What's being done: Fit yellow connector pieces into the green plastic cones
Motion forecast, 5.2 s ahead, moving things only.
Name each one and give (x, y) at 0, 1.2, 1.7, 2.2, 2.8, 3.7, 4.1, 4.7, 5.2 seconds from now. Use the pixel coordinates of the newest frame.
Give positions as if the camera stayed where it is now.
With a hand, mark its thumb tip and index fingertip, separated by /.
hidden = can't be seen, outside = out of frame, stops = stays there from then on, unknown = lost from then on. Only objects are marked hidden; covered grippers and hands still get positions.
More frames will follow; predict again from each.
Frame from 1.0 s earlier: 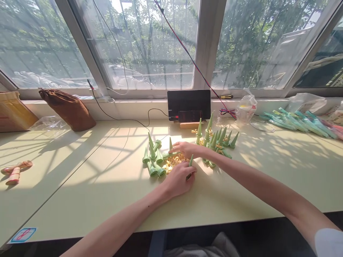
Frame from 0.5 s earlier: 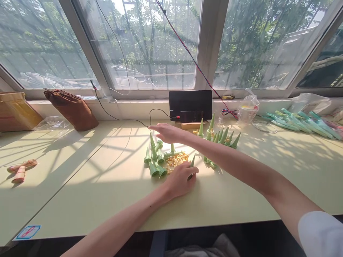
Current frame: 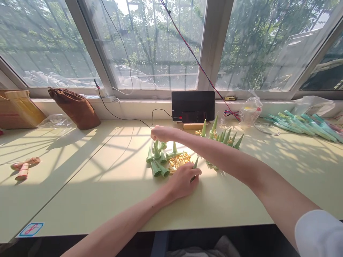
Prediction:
green plastic cone: (195, 167) (193, 179) (193, 178) (193, 178) (191, 167) (183, 159) (180, 151) (183, 147) (185, 145)
green plastic cone: hidden hidden hidden (146, 175) (190, 141) (193, 154) (192, 152) (192, 152) hidden
left hand: (195, 176)/(200, 179) (195, 177)/(201, 181) (195, 177)/(202, 175) (194, 177)/(200, 176) (195, 174)/(200, 176) (188, 159)/(189, 148) (187, 155)/(181, 139) (189, 156)/(187, 148) (188, 153)/(186, 149)
right hand: (164, 138)/(161, 140) (152, 159)/(149, 161) (160, 179)/(149, 172) (157, 169)/(153, 173) (197, 149)/(192, 150) (207, 157)/(202, 159) (193, 162)/(191, 163) (192, 165)/(192, 167) (193, 154)/(195, 160)

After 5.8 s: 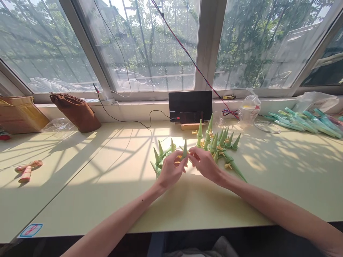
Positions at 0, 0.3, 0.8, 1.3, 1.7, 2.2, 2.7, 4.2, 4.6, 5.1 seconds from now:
left hand: (189, 158)/(190, 157) (189, 160)/(190, 158) (189, 157)/(190, 156) (193, 160)/(192, 157) (193, 161)/(191, 158) (192, 162)/(188, 161) (191, 164)/(185, 163) (191, 165)/(183, 165) (191, 165)/(187, 162) (191, 164)/(187, 162)
right hand: (189, 155)/(188, 156) (195, 157)/(190, 155) (191, 159)/(194, 159) (196, 157)/(198, 157) (197, 157)/(198, 158) (194, 157)/(197, 160) (193, 158)/(197, 162) (194, 162)/(197, 168) (195, 164)/(196, 168) (194, 159)/(196, 165)

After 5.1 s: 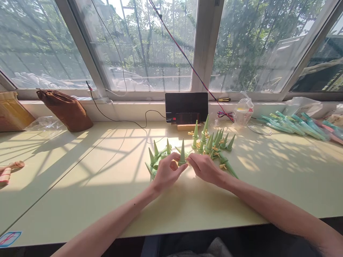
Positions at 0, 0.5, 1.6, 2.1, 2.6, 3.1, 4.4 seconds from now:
left hand: (187, 165)/(183, 163) (184, 159)/(181, 160) (188, 164)/(185, 159) (186, 161)/(183, 157) (185, 160)/(186, 157) (185, 161)/(184, 155) (185, 158)/(183, 160)
right hand: (189, 160)/(192, 166) (189, 162)/(186, 158) (190, 156)/(196, 165) (189, 158)/(189, 160) (189, 159)/(192, 164) (188, 158)/(195, 167) (189, 162)/(190, 166)

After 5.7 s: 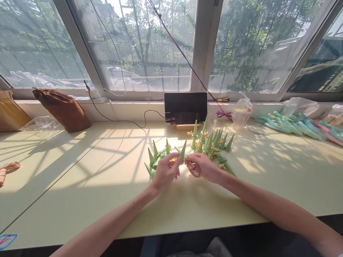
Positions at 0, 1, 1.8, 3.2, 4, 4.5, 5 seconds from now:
left hand: (184, 159)/(184, 157) (185, 159)/(184, 166) (182, 156)/(182, 165) (185, 164)/(190, 157) (184, 163)/(187, 156) (187, 163)/(190, 162) (187, 163)/(188, 157)
right hand: (187, 156)/(190, 165) (186, 161)/(190, 170) (188, 163)/(189, 167) (188, 159)/(194, 164) (187, 156)/(191, 167) (188, 161)/(197, 168) (189, 159)/(198, 167)

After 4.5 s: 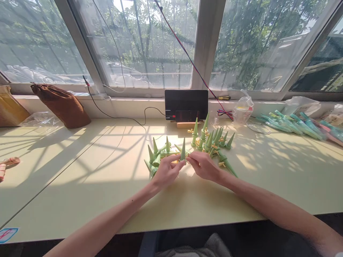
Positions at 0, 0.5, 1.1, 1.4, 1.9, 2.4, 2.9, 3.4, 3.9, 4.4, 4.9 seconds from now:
green plastic cone: (183, 151) (184, 150) (184, 151) (185, 151) (184, 152) (181, 158) (177, 166) (181, 165) stops
yellow connector piece: (186, 158) (186, 158) hidden hidden hidden hidden (184, 163) (185, 165) hidden hidden hidden
yellow connector piece: hidden hidden hidden hidden hidden hidden hidden hidden hidden (176, 154) (183, 156)
left hand: (187, 161)/(190, 160) (187, 160)/(188, 155) (187, 160)/(190, 156) (189, 162)/(193, 160) (190, 163)/(193, 156) (183, 158)/(182, 153) (178, 157)/(176, 148) (173, 158)/(176, 159) (174, 166)/(175, 168) (172, 160)/(174, 164) (182, 160)/(182, 162)
right hand: (188, 158)/(197, 166) (189, 157)/(198, 165) (188, 157)/(197, 165) (186, 161)/(196, 167) (184, 163)/(195, 168) (186, 161)/(195, 168) (186, 162)/(194, 169) (187, 163)/(191, 169) (188, 162)/(191, 169) (186, 165)/(185, 169) (186, 157)/(183, 163)

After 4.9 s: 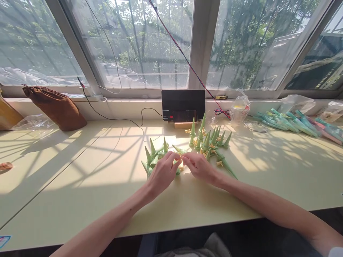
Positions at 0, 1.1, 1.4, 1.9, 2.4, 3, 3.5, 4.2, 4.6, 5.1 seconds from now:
green plastic cone: (177, 171) (175, 167) (175, 168) (172, 150) (171, 149) (173, 150) (174, 152) stops
left hand: (179, 161)/(180, 163) (180, 165)/(181, 166) (181, 167)/(181, 170) (179, 159)/(179, 154) (178, 159)/(179, 153) (179, 160)/(181, 154) (180, 163)/(182, 153) (180, 164)/(183, 155) stops
right hand: (184, 158)/(181, 163) (186, 157)/(184, 159) (187, 156)/(184, 158) (187, 154)/(186, 156) (186, 155)/(185, 158) (184, 157)/(184, 158) (184, 158)/(183, 159) (184, 158)/(186, 162) (184, 158)/(186, 162) (184, 158)/(193, 167)

